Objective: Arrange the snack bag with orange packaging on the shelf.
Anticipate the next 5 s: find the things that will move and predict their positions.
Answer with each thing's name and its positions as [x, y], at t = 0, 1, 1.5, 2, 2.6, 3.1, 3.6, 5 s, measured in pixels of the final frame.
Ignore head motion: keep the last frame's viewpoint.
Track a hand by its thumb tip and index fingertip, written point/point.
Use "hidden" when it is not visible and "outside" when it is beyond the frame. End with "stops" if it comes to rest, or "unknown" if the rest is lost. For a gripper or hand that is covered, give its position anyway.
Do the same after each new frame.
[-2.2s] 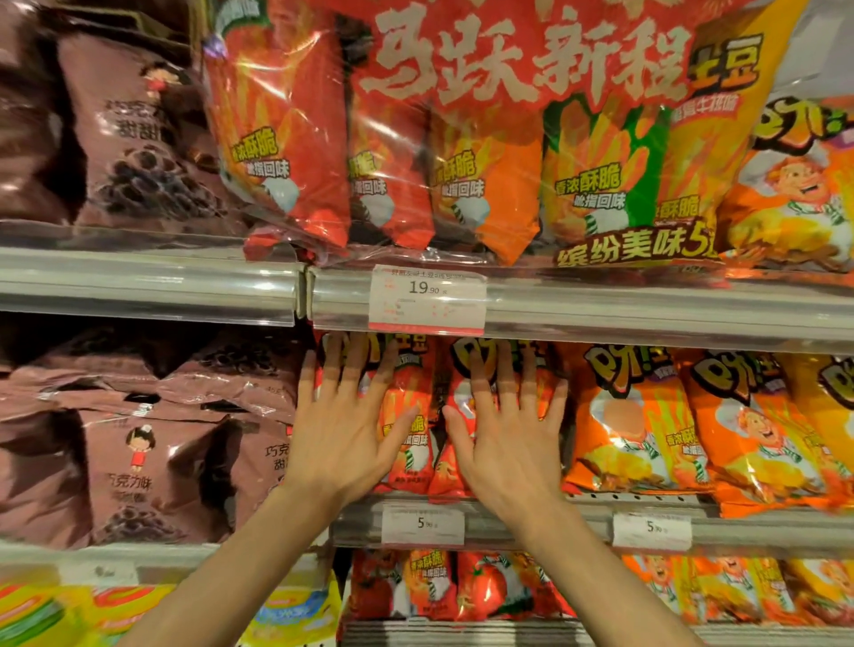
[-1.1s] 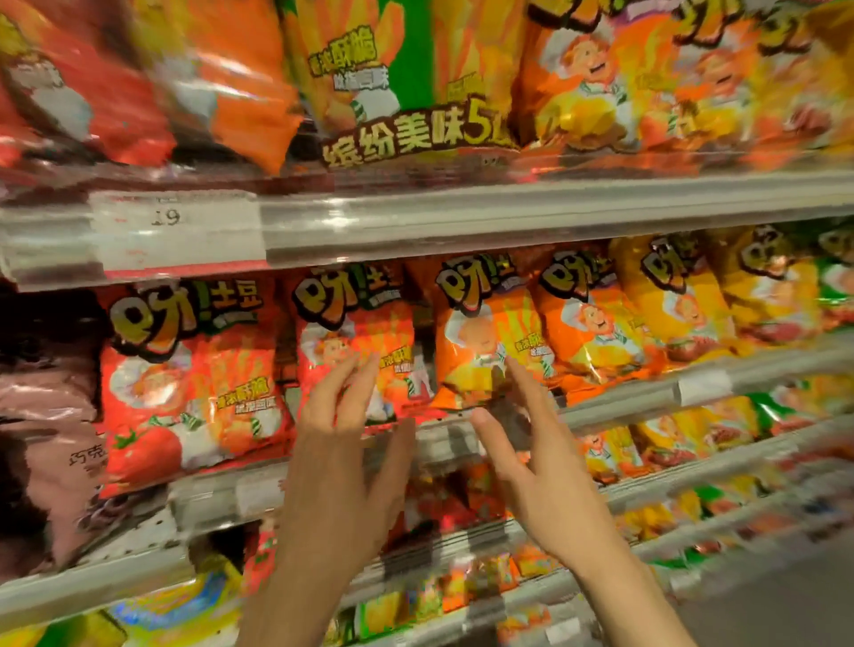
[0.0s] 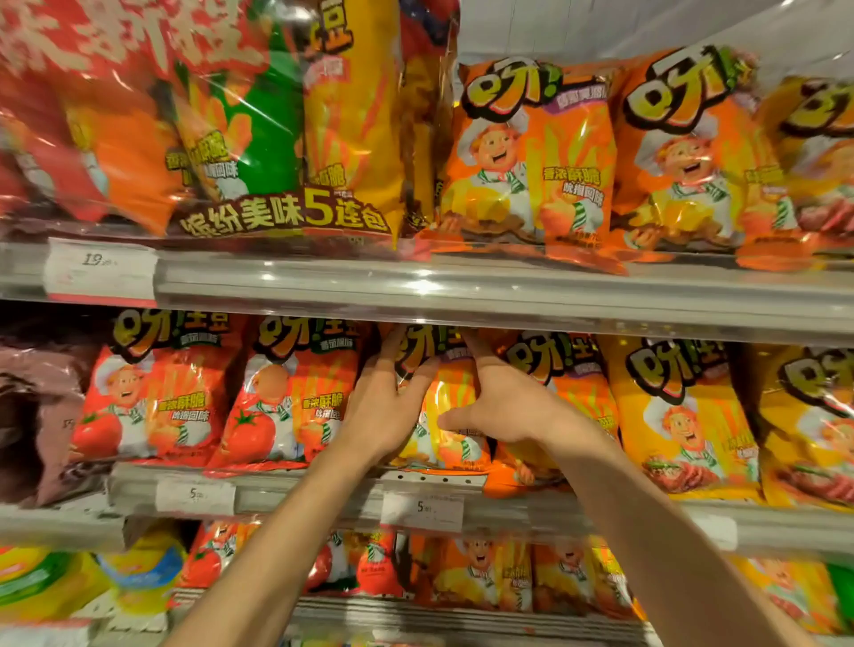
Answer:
left hand: [432, 357]/[403, 324] [430, 392]/[414, 343] [449, 394]/[434, 358] [571, 413]/[536, 344] [567, 434]/[518, 329] [520, 404]/[515, 362] [473, 406]/[454, 354] [782, 495]/[722, 429]
right hand: [441, 421]/[467, 358] [436, 431]/[462, 351] [488, 406]/[506, 341] [572, 427]/[599, 367] [567, 449]/[606, 356] [562, 400]/[581, 357] [497, 408]/[538, 360] outside

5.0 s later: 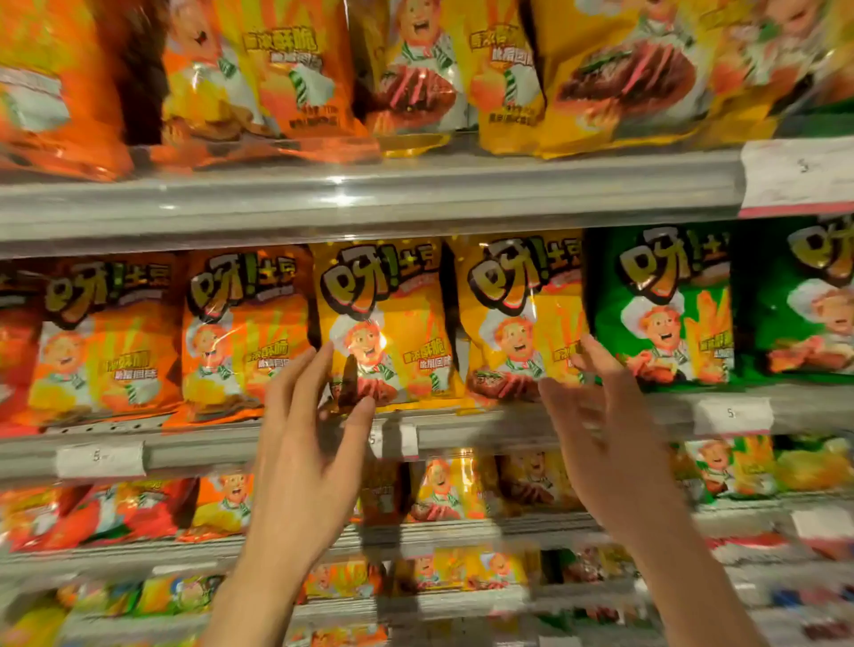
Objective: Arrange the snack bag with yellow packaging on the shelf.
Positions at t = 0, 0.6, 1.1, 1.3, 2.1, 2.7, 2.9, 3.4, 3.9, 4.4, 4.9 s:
yellow potato snack bag: [520, 317] [537, 318] [533, 322] [533, 322] [532, 323] [540, 325] [537, 323] [529, 324] [527, 325] [519, 321] [519, 321]
left hand: [374, 401]/[337, 343] [407, 329]/[380, 296] [381, 302]/[365, 257] [382, 302]/[361, 254] [510, 318]/[495, 268] [540, 365]/[506, 240] [538, 367]/[496, 242] [432, 312]/[409, 281] [433, 324]/[414, 275] [421, 352]/[388, 295] [472, 425]/[450, 367]
right hand: [549, 389]/[576, 340] [450, 325]/[456, 274] [402, 329]/[414, 266] [403, 347]/[414, 266] [558, 303]/[574, 261] [560, 368]/[587, 240] [557, 367]/[588, 239] [482, 312]/[497, 266] [468, 316]/[495, 280] [497, 337]/[534, 293] [562, 424]/[605, 364]

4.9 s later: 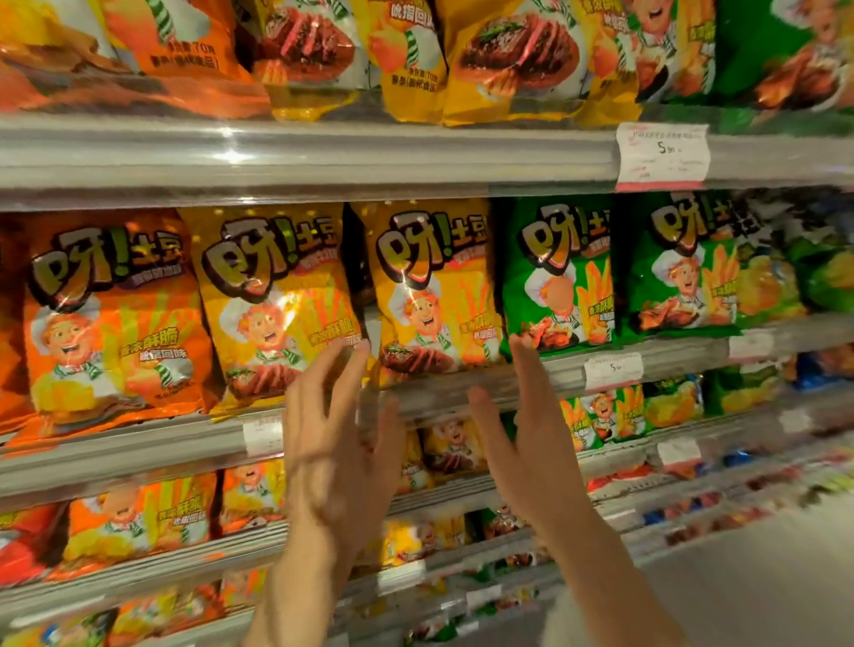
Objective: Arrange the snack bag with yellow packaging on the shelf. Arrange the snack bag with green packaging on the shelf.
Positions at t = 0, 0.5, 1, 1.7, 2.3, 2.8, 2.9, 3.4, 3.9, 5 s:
left hand: [389, 400]/[364, 344] [599, 372]/[570, 326] [628, 298]/[598, 256] [609, 294]/[578, 247] [664, 287]/[653, 241] [712, 297]/[711, 217] [710, 294]/[704, 215] [707, 308]/[694, 249] [737, 379]/[702, 326] [804, 263]/[764, 235]
right hand: [475, 391]/[511, 331] [688, 376]/[685, 320] [763, 271]/[761, 234] [690, 260]/[702, 215] [732, 256]/[735, 205] [708, 305]/[716, 208] [703, 304]/[708, 209] [737, 299]/[755, 233] [779, 370]/[769, 323] outside/[843, 223]

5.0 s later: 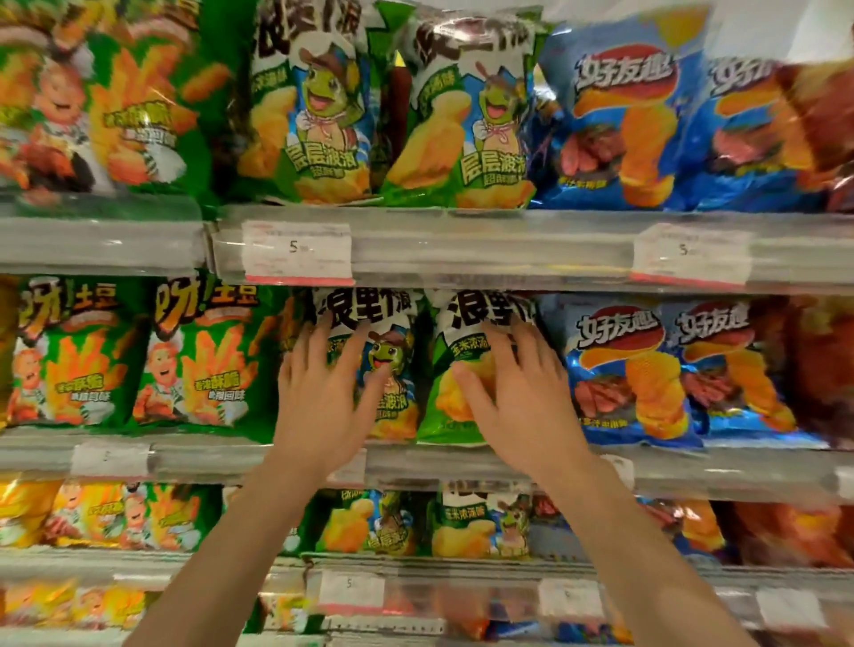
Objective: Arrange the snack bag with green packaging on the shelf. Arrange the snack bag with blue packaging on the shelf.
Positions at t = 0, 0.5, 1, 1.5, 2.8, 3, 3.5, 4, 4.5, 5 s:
green frog corn chip bag: [367, 363] [360, 364] [361, 366] [360, 368] [348, 365] stops
left hand: [381, 368]/[363, 327] [402, 361]/[381, 309] [361, 344]/[346, 305] [360, 339]/[340, 297] [405, 363]/[393, 318] [394, 369]/[379, 324] [392, 374]/[373, 328] [422, 472]/[413, 410] [465, 500]/[439, 436] [700, 512]/[646, 453]
right hand: [464, 361]/[486, 322] [443, 358]/[471, 307] [402, 353]/[423, 305] [367, 403]/[393, 300] [439, 369]/[481, 311] [436, 371]/[485, 314] [425, 382]/[477, 327] [462, 470]/[518, 403] [531, 521]/[549, 453] [832, 518]/[757, 450]

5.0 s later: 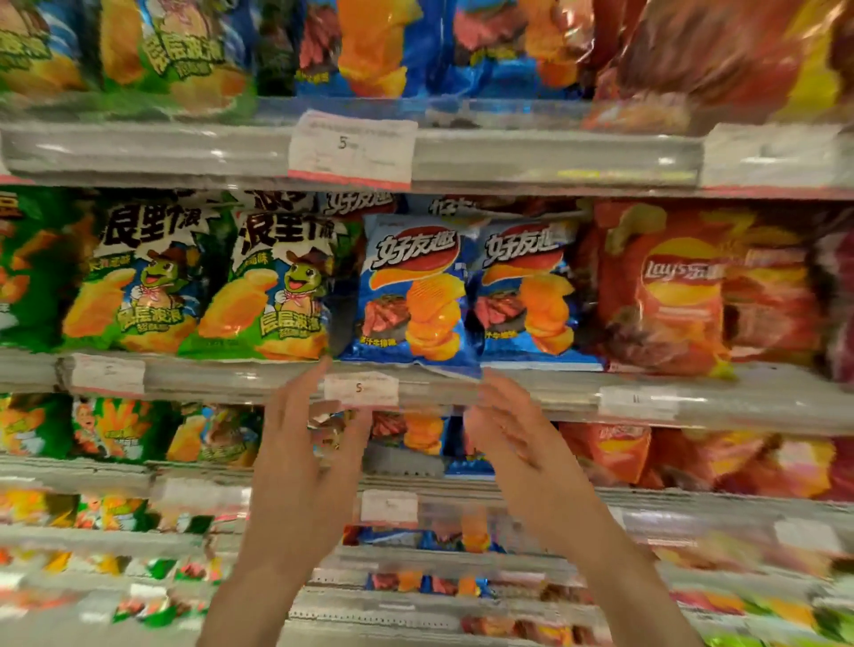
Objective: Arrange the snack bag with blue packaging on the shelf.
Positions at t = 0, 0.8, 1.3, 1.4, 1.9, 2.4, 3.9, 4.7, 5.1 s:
left hand: [365, 413]/[337, 360] [410, 268]/[385, 230] [404, 241]/[380, 217] [406, 239]/[382, 216] [402, 242]/[365, 206] [404, 254]/[372, 203] [516, 287]/[514, 245] [523, 316]/[501, 221] [528, 317]/[498, 216]
right hand: [475, 419]/[480, 363] [438, 315]/[447, 248] [416, 327]/[438, 226] [416, 327]/[440, 224] [423, 324]/[446, 216] [428, 325]/[447, 216] [525, 297]/[550, 241] [535, 334]/[557, 223] [532, 332]/[560, 216]

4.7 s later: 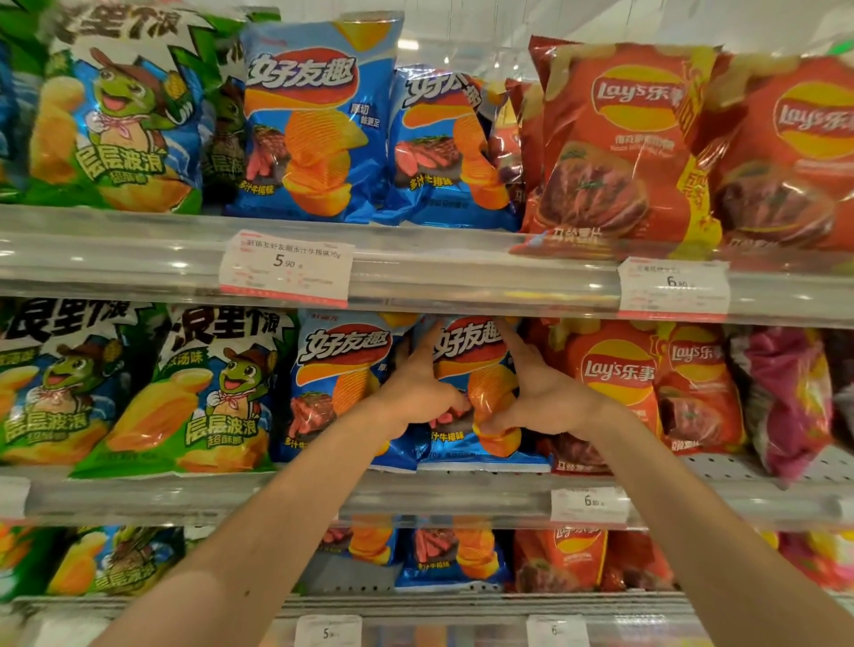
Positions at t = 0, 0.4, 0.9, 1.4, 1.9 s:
blue potato chip bag: [340, 390] [340, 390] [355, 391] stops
left hand: [469, 415]/[447, 316] [476, 414]/[444, 311] [372, 370]/[371, 336] [385, 376]/[383, 332] [389, 379]/[386, 328]
right hand: [483, 433]/[500, 319] [480, 431]/[502, 314] [425, 380]/[446, 337] stops

